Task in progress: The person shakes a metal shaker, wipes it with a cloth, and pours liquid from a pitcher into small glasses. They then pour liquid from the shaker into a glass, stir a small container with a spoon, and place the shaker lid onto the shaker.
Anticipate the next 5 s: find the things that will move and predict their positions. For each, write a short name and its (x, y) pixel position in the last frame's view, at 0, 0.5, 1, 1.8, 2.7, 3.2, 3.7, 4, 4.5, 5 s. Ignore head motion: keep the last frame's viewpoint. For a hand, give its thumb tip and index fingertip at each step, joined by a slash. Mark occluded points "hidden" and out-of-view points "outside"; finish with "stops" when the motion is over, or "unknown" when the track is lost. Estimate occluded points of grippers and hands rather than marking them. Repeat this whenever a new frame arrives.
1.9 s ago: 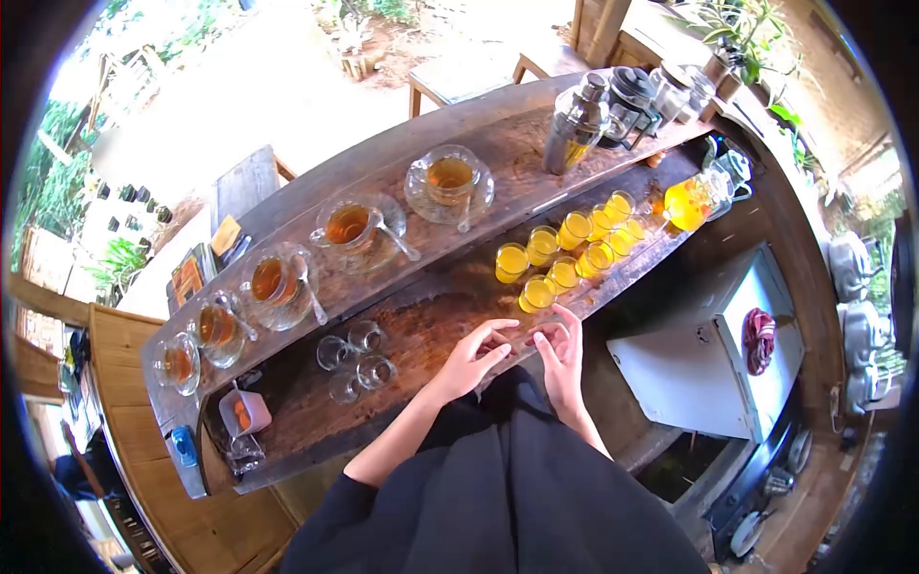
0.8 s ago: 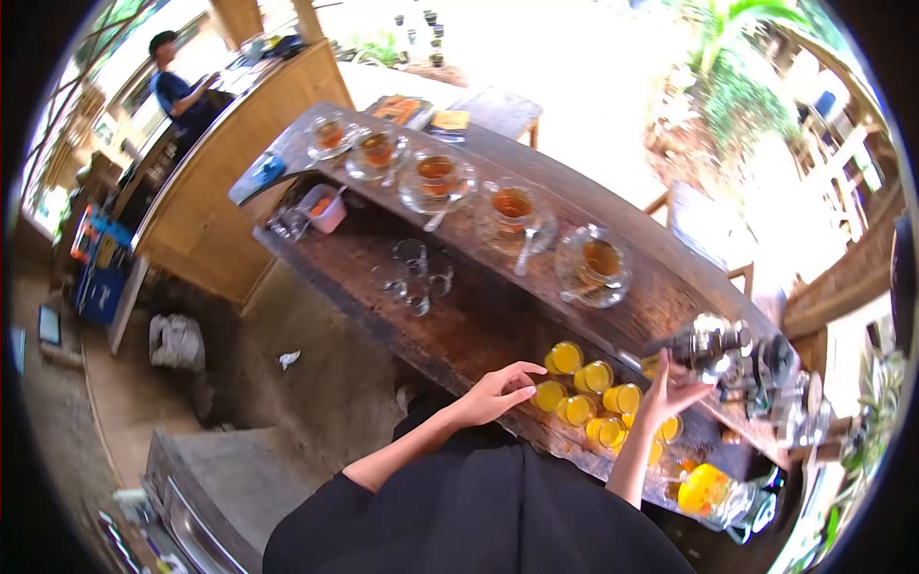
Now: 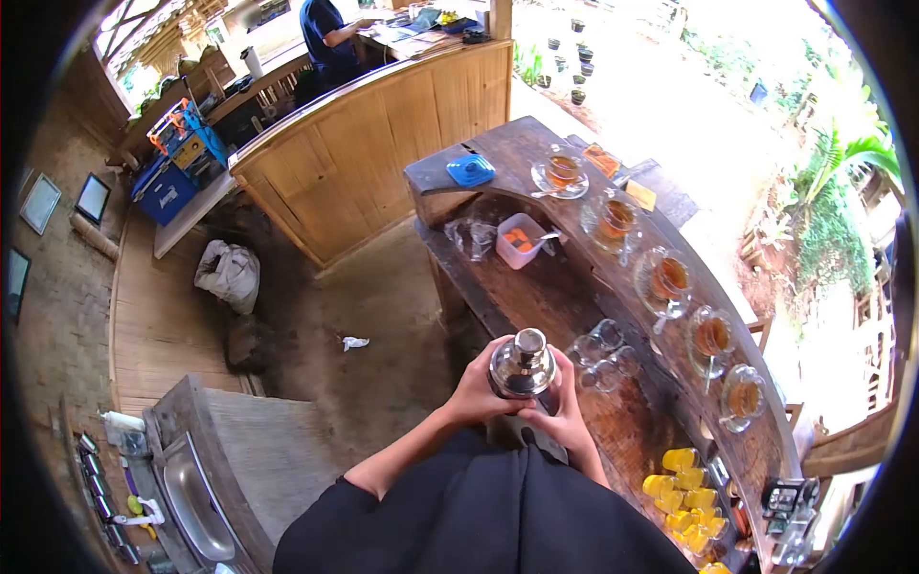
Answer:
steel shaker cup: (518, 376) (489, 331) (499, 266) (451, 209) (434, 221) (434, 223) (431, 221) (432, 220) (422, 208) (415, 199)
steel shaker lid: (527, 356) (512, 312) (522, 239) (478, 190) (467, 220) (458, 202) (458, 207) (463, 211) (445, 184) (439, 177)
left hand: (533, 404)/(519, 337) (507, 360)/(497, 297) (510, 297)/(497, 241) (442, 243)/(479, 208) (420, 240)/(458, 211) (419, 243)/(460, 209) (419, 240)/(457, 204) (417, 238)/(458, 209) (411, 230)/(445, 192) (404, 220)/(436, 184)
right hand: (524, 411)/(551, 347) (493, 326)/(507, 294) (518, 248)/(523, 234) (465, 194)/(485, 187) (454, 179)/(491, 172) (444, 193)/(478, 187) (455, 200)/(464, 194) (459, 201)/(466, 196) (438, 176)/(444, 168) (429, 167)/(434, 161)

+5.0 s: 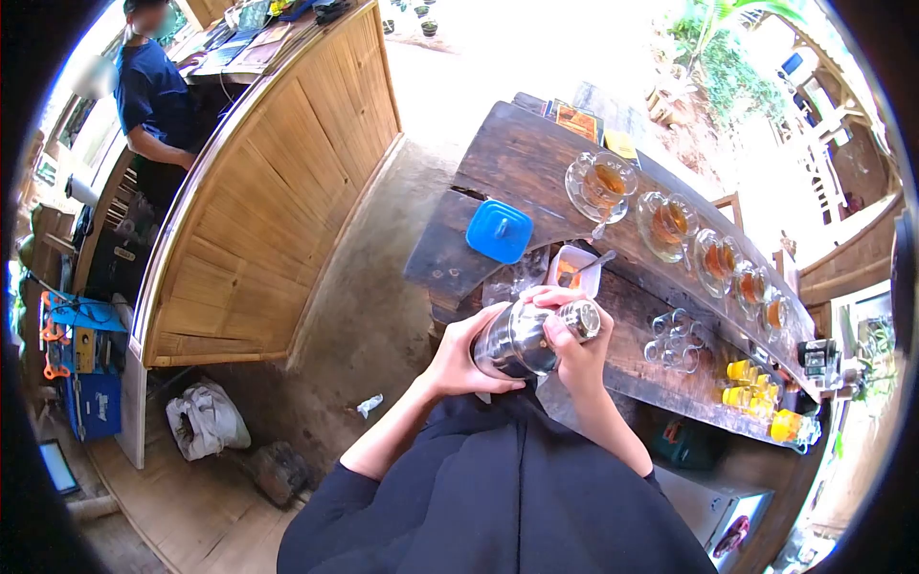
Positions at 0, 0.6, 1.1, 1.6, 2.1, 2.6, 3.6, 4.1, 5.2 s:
steel shaker cup: (503, 344) (488, 321) (484, 336) (532, 327) (591, 328) (588, 339) stops
steel shaker lid: (561, 326) (541, 244) (514, 164) stops
small metal powder spoon: (590, 265) (590, 265) (590, 265) (590, 265) (590, 265) (590, 265) (612, 297) (619, 306) (626, 310)
left hand: (518, 386)/(512, 305) (500, 363)/(473, 288) (497, 374)/(466, 302) (535, 367)/(524, 289) (586, 367)/(582, 299) (596, 367)/(580, 314) (597, 356)/(574, 313) (590, 365)/(574, 307) (563, 378)/(559, 314)
right hand: (546, 323)/(541, 305) (548, 216)/(542, 213) (494, 155)/(513, 148) (585, 251)/(592, 231) (636, 319)/(623, 297) (601, 306)/(604, 300) (618, 295)/(624, 303) (637, 302)/(638, 306) (652, 316)/(640, 325)

